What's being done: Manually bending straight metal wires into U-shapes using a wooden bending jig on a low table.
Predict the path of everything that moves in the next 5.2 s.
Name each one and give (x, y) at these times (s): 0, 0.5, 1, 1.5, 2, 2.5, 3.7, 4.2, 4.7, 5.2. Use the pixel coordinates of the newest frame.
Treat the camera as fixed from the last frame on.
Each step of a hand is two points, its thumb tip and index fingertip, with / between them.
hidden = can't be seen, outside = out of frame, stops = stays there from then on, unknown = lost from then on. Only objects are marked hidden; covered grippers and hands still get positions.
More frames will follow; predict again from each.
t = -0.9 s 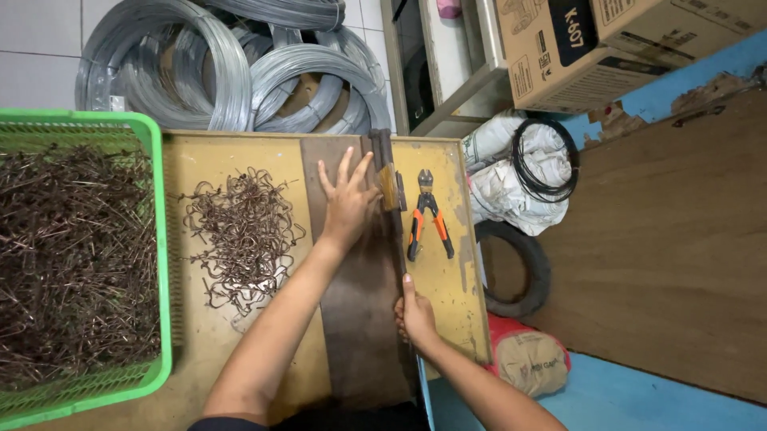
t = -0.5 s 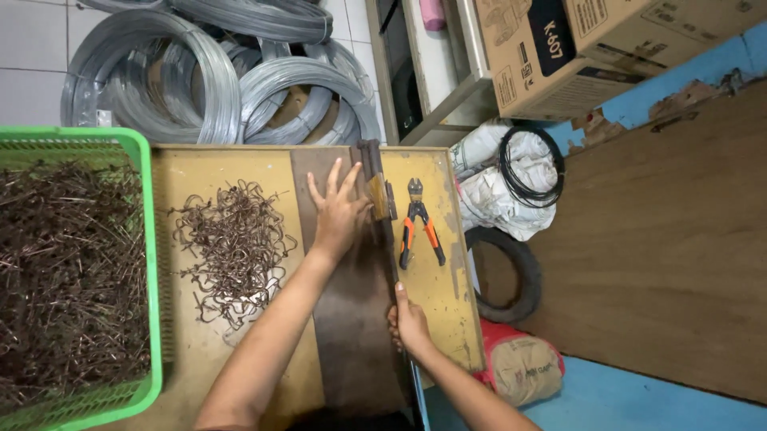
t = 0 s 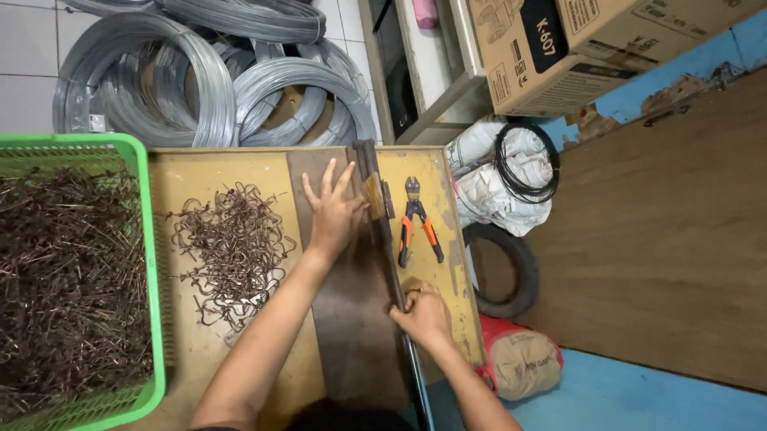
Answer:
long metal bending lever: (394, 287) (412, 291) (420, 292) (419, 292) (420, 296) (404, 298) (379, 306) stops
small bent copper-colored wire: hidden (368, 207) (371, 219) (371, 219) (369, 236) (341, 244) (275, 312) (228, 325) hidden hidden
left hand: (367, 207)/(365, 205) (365, 209)/(364, 208) (366, 221)/(365, 220) (368, 220)/(369, 224) (361, 242)/(359, 241) (332, 252)/(331, 249) (263, 322)/(262, 317) (212, 326)/(213, 317) (234, 357)/(235, 350) (78, 368)/(84, 359)
right hand: (393, 310)/(408, 313) (407, 305)/(428, 310) (411, 303)/(434, 305) (408, 304)/(431, 310) (407, 304)/(431, 309) (397, 310)/(415, 314) (284, 302)/(287, 290) (240, 325)/(245, 315) (255, 304)/(257, 301) (124, 309)/(130, 298)

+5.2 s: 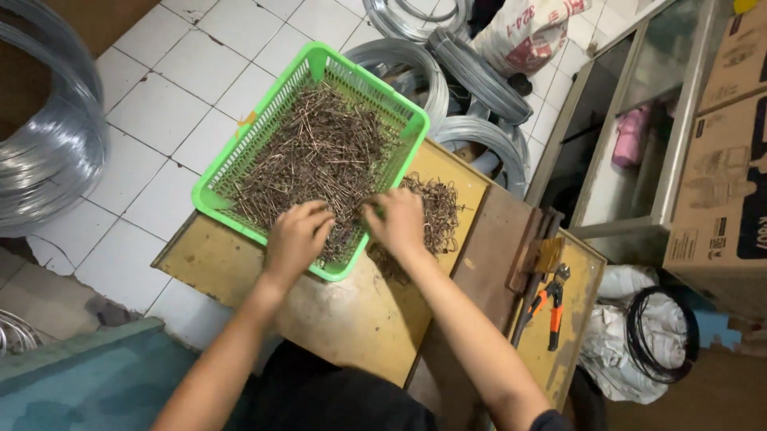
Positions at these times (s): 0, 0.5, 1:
left hand: (333, 222)/(335, 220) (320, 208)/(322, 205) (331, 210)/(331, 192)
right hand: (366, 209)/(370, 205) (335, 212)/(347, 209) (378, 222)/(381, 224)

